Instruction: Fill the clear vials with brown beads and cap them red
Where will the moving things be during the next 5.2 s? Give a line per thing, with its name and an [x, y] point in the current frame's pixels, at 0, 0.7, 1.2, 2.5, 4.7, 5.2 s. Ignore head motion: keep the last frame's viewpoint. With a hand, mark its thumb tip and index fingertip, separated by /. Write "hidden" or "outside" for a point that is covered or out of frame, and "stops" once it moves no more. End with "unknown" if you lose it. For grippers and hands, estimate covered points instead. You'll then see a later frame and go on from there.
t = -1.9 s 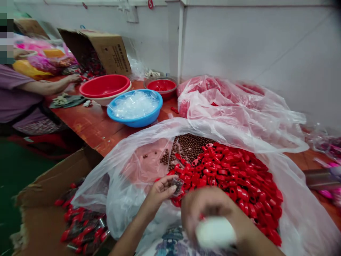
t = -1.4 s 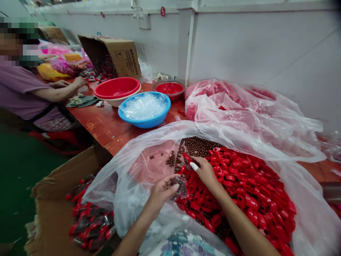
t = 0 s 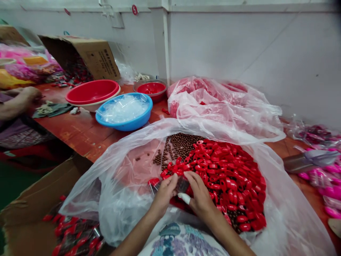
clear vial of brown beads: [181, 186] [179, 196] [174, 197] [170, 185] stops
red plastic cap: [181, 174] [181, 186] [175, 188] [168, 177] stops
left hand: [179, 176]/[185, 177] [181, 179]/[187, 179] [176, 178]/[180, 174] [166, 166]/[167, 167] [157, 145]/[159, 144] unknown
right hand: [184, 193]/[185, 174] [187, 201]/[182, 179] [180, 203]/[177, 181] [189, 212]/[190, 187] [218, 205]/[211, 203] unknown

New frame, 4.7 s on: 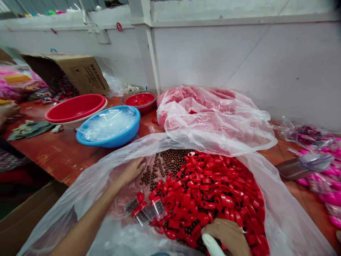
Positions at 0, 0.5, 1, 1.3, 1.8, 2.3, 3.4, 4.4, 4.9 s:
clear vial of brown beads: hidden hidden [146, 163] [146, 167] [166, 170] [175, 161] [166, 167] [163, 186] [157, 189]

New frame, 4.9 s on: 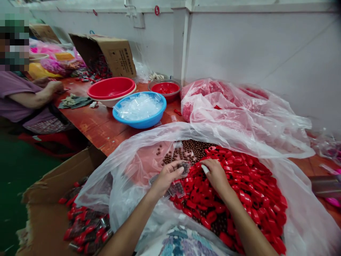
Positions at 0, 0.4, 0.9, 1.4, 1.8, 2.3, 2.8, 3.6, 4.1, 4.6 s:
clear vial of brown beads: [184, 169] [178, 173] [184, 182] [196, 189] [196, 197] [195, 195] [196, 199] [171, 191] [190, 190] [211, 189]
red plastic cap: hidden [190, 173] [189, 173] [199, 180] [199, 186] [198, 183] [198, 189] hidden hidden [212, 173]
bunch of red-capped vials: [166, 188] [166, 188] [166, 188] [166, 188] [166, 188] [166, 188] [166, 188] [160, 185] [167, 188] [171, 194]
left hand: [185, 169]/[187, 163] [179, 172]/[181, 164] [187, 184]/[189, 173] [199, 189]/[202, 179] [197, 180]/[202, 176] [194, 179]/[200, 173] [199, 181]/[202, 177] [164, 191]/[163, 173] [166, 201]/[167, 179] [169, 203]/[174, 193]
right hand: [205, 166]/[198, 162] [194, 172]/[190, 169] [198, 180]/[191, 171] [200, 198]/[201, 178] [196, 203]/[197, 184] [211, 192]/[208, 183] [195, 205]/[198, 185] [174, 200]/[171, 182] [178, 192]/[170, 182] [209, 189]/[207, 183]

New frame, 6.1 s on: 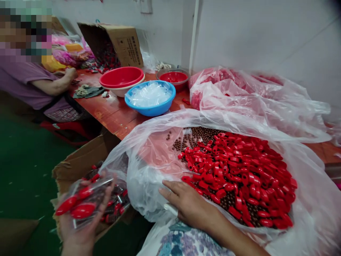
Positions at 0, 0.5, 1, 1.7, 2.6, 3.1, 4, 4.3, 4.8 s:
clear vial of brown beads: hidden hidden [186, 131] [189, 131] [201, 131] [208, 132] [209, 141] [213, 148] [213, 158]
red plastic cap: hidden hidden hidden [210, 157] [228, 164] [224, 168] hidden hidden hidden
right hand: [178, 208]/[160, 191] [187, 201]/[168, 187] [192, 157]/[186, 151] [207, 159]/[207, 151] [227, 165]/[227, 162] [232, 168]/[235, 160] [235, 180]/[229, 167] [240, 166]/[238, 155] [227, 159]/[225, 150]

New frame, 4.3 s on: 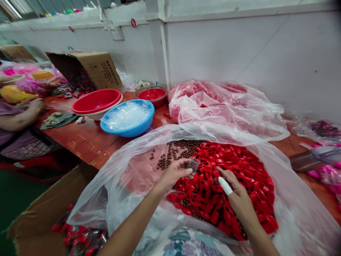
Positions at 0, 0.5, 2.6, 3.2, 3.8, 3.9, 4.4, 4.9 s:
clear vial of brown beads: [192, 166] [195, 176] [177, 189] [160, 191] [172, 186] [176, 187] [184, 198] [184, 198]
red plastic cap: hidden [205, 170] [178, 178] [162, 181] [173, 176] [177, 177] [185, 186] [184, 188]
left hand: [193, 171]/[195, 162] [195, 180]/[197, 173] [170, 177]/[175, 177] [148, 178]/[164, 184] [162, 173]/[177, 177] [166, 174]/[178, 175] [175, 180]/[188, 178] [182, 181]/[191, 187]
right hand: [220, 180]/[217, 167] [207, 175]/[205, 165] [177, 196]/[173, 175] [170, 166]/[166, 165] [182, 190]/[181, 180] [187, 189]/[185, 187] [183, 209]/[185, 181] [184, 206]/[184, 185]

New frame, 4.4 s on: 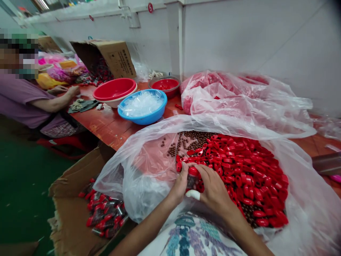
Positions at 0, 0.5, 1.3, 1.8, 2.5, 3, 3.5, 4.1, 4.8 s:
clear vial of brown beads: [192, 182] [192, 183] [175, 177] stops
red plastic cap: [193, 172] [192, 174] [169, 173] stops
clear vial of brown beads: hidden hidden hidden [168, 134] [166, 156] [175, 141] [182, 135] [188, 138] [173, 149]
left hand: [185, 164]/[197, 165] [191, 166]/[200, 173] [167, 124]/[171, 121] [169, 139]/[172, 136] [168, 158]/[166, 157] [177, 142]/[175, 141] [184, 136]/[183, 134] [190, 140]/[190, 135] [175, 152]/[175, 147]
right hand: [191, 190]/[195, 166] [192, 189]/[193, 169] [178, 187]/[174, 173] [196, 182]/[182, 171] [195, 186]/[179, 174] [195, 185]/[179, 174] [193, 184]/[179, 174] [199, 176]/[186, 168] [185, 158]/[181, 153]

